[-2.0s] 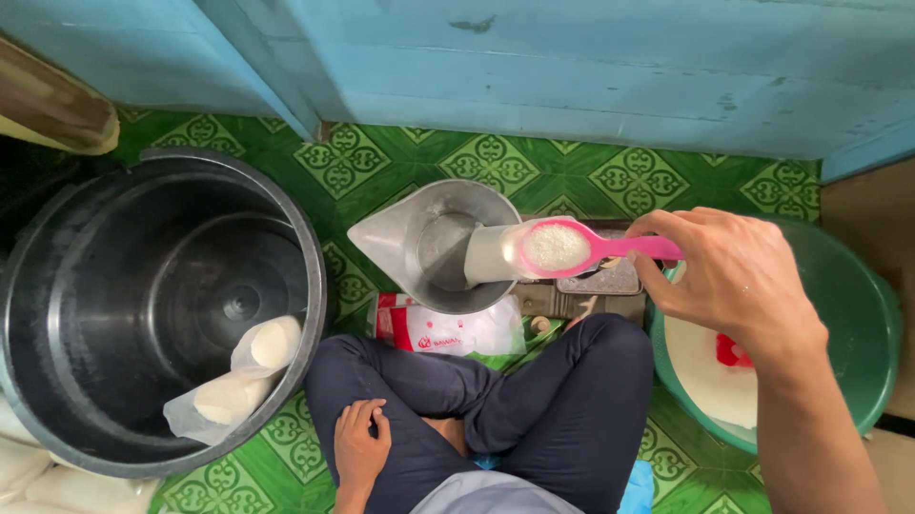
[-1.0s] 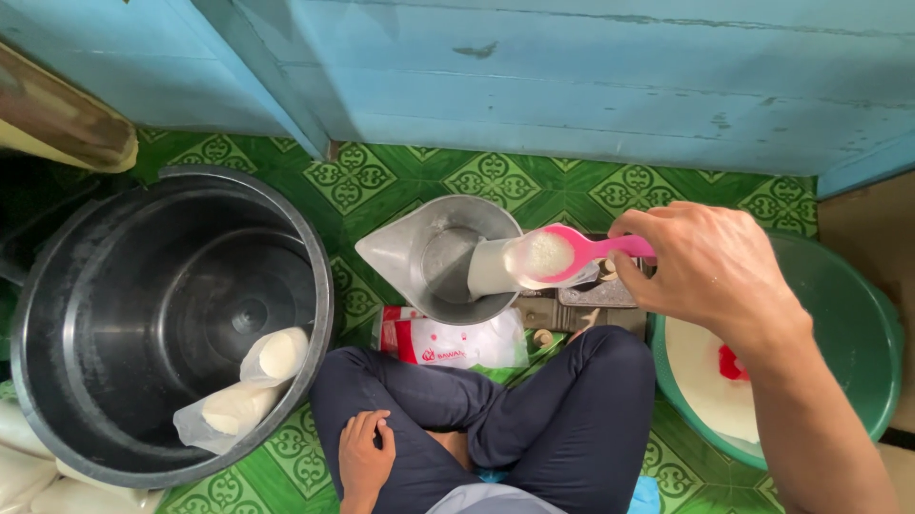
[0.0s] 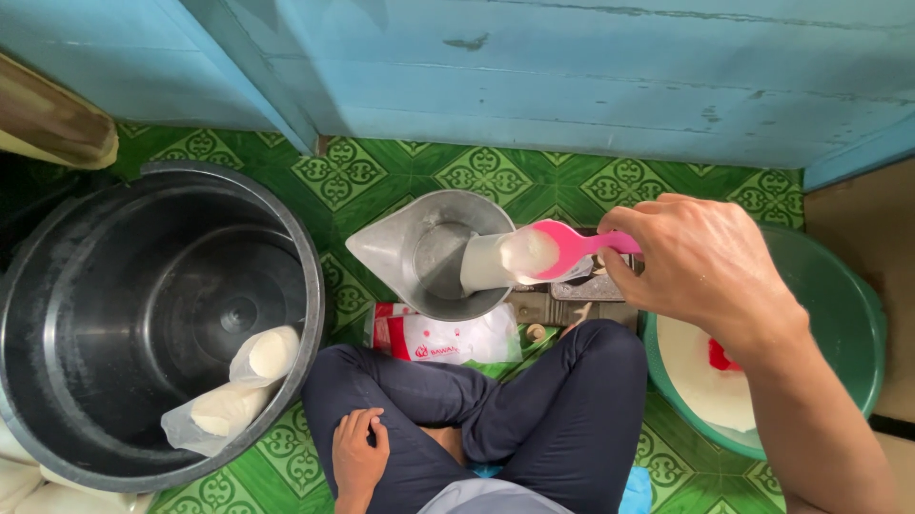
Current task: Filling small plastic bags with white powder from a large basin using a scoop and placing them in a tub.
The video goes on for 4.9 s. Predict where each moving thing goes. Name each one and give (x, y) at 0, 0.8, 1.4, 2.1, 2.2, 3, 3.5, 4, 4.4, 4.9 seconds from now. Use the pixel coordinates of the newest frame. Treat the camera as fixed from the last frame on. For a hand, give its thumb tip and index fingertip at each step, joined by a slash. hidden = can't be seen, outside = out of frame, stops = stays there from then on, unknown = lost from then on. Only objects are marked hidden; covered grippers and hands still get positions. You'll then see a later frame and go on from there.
pink plastic spoon: (575, 247) (572, 252) (594, 254) (762, 329) (755, 355) (696, 351) (724, 355) (717, 353) (737, 352) (756, 321)
left hand: (376, 424)/(381, 413) (377, 423)/(382, 412) (375, 423)/(380, 411) (358, 427)/(367, 418) (353, 428)/(361, 417) (338, 425)/(343, 420) (339, 425)/(344, 421) (336, 426)/(341, 421) (333, 425)/(339, 420) (360, 435)/(369, 427)
right hand: (617, 249)/(620, 230) (610, 260)/(613, 246) (638, 267)/(639, 243) (788, 371)/(795, 359) (770, 393)/(779, 384) (697, 364)/(695, 365) (724, 387)/(725, 378) (719, 382)/(708, 376) (746, 389)/(749, 378) (802, 357)/(802, 343)

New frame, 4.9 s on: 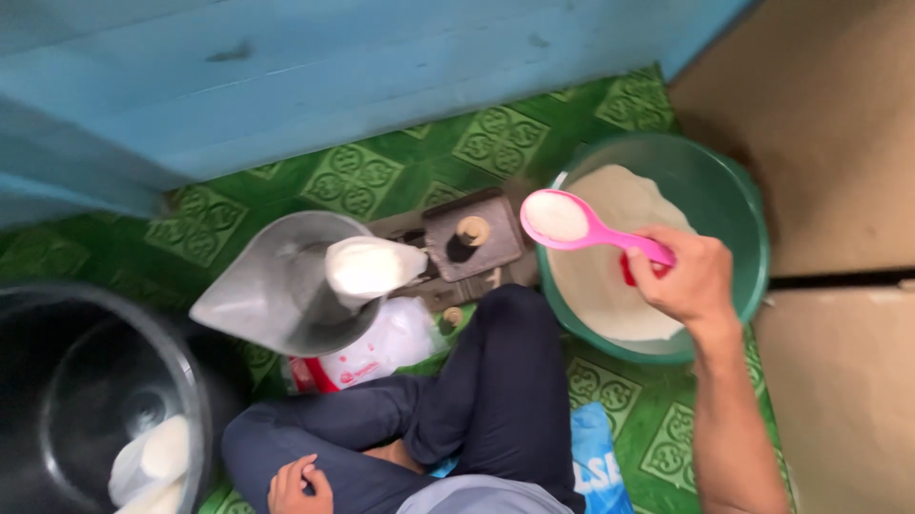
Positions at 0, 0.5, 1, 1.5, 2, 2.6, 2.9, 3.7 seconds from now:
pink plastic spoon: (593, 233) (444, 235) (397, 252) (372, 253) (367, 254) (363, 253) (361, 253) (353, 259)
right hand: (638, 252)/(638, 238) (509, 242)/(486, 208) (452, 247)/(428, 222) (413, 251)/(400, 226) (404, 251)/(404, 223) (401, 254)/(403, 226) (402, 256)/(398, 230) (396, 265)/(392, 248)

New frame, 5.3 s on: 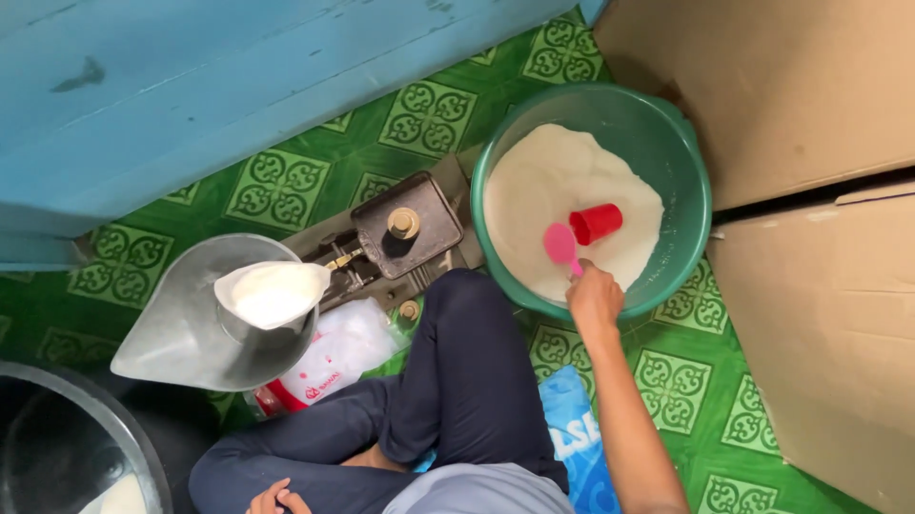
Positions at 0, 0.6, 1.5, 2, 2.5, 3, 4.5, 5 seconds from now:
pink plastic spoon: (568, 254) (553, 238) (569, 242) (563, 241) (569, 236) (457, 257) (271, 275) (262, 280)
right hand: (577, 280)/(578, 263) (558, 251)/(558, 241) (577, 270)/(577, 252) (579, 266)/(576, 252) (590, 261)/(594, 241) (508, 261)/(493, 234) (305, 264)/(287, 241) (288, 271)/(281, 246)

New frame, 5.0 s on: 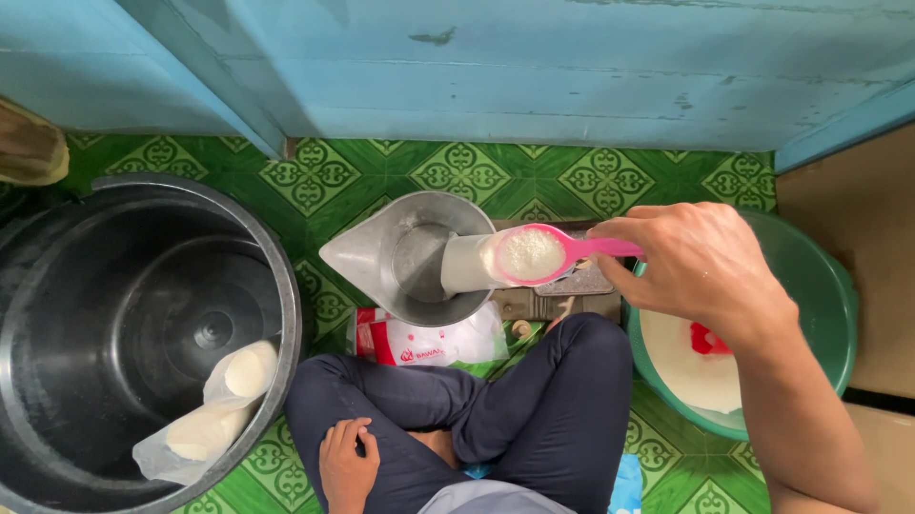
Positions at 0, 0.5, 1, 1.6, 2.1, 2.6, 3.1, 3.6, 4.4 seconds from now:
pink plastic spoon: (572, 250) (572, 248) (569, 250) (571, 250) (573, 251) (594, 248) (610, 252) (617, 252) (619, 251)
left hand: (362, 435)/(367, 427) (362, 434)/(368, 424) (362, 435)/(367, 425) (362, 434)/(367, 424) (362, 434)/(367, 423) (362, 434)/(367, 422) (364, 432)/(369, 421) (426, 369)/(419, 334) (436, 364)/(425, 326)
right hand: (611, 255)/(603, 233) (612, 255)/(608, 230) (611, 254)/(608, 231) (615, 254)/(612, 231) (614, 257)/(613, 233) (645, 257)/(639, 232) (663, 270)/(650, 240) (663, 270)/(660, 242) (669, 271)/(662, 241)

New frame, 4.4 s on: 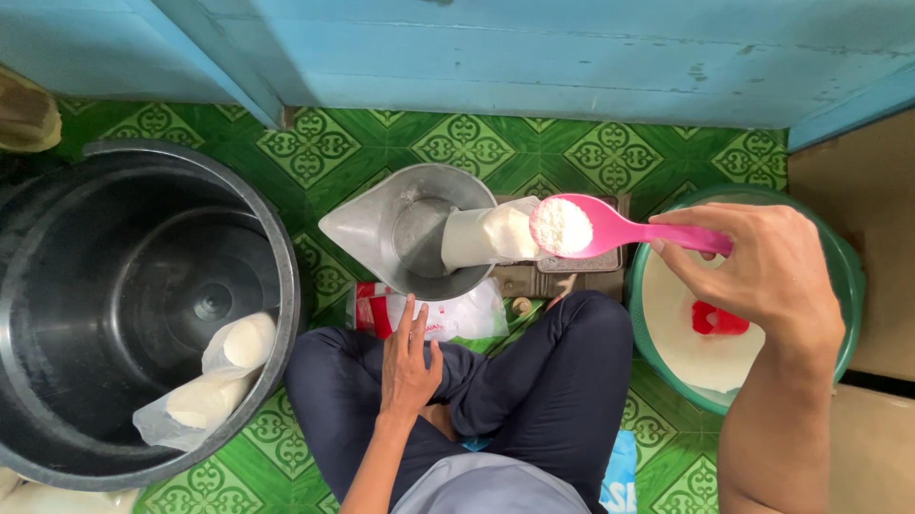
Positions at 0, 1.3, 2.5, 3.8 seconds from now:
pink plastic spoon: (622, 230) (628, 225) (582, 225) (609, 226)
left hand: (433, 343)/(423, 305) (368, 392)/(361, 365) stops
right hand: (673, 252)/(666, 221) (675, 243)/(673, 208) (625, 235)/(618, 216) (661, 239)/(652, 209)

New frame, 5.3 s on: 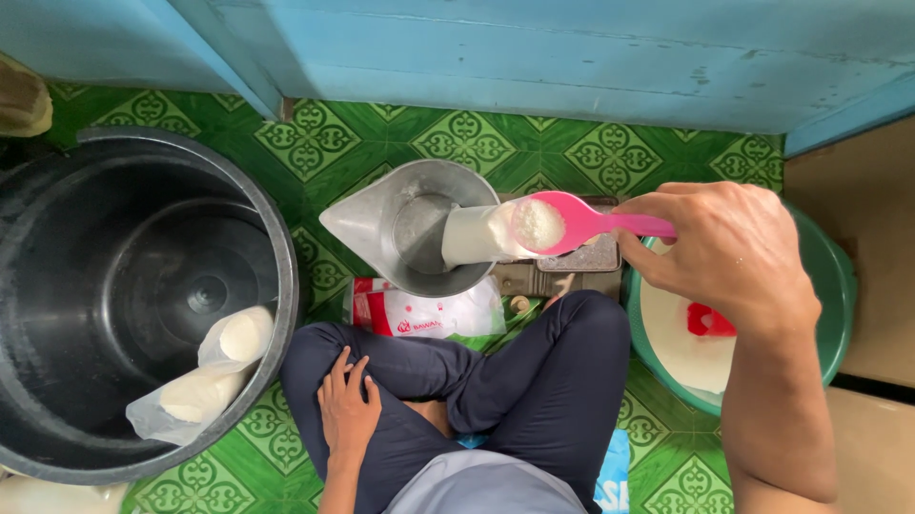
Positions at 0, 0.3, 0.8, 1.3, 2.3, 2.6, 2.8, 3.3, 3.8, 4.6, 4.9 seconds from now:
pink plastic spoon: (593, 223) (592, 223) (594, 224) (600, 225) (622, 226) (635, 229) (642, 230) (668, 237) (777, 276) (685, 300) (698, 265)
left hand: (367, 383)/(365, 362) (367, 383)/(364, 363) (366, 383)/(364, 362) (367, 383)/(365, 362) (368, 382)/(365, 362) (367, 382)/(365, 361) (367, 382)/(365, 361) (365, 383)/(364, 362) (363, 383)/(362, 364) (380, 381)/(382, 363) (421, 366)/(425, 344)
right hand: (639, 236)/(630, 213) (639, 236)/(632, 213) (642, 238)/(633, 210) (647, 240)/(640, 212) (670, 237)/(668, 209) (678, 243)/(672, 215) (683, 246)/(682, 216) (695, 255)/(704, 229) (767, 302)/(779, 285) (655, 331)/(656, 321) (681, 281)/(683, 298)

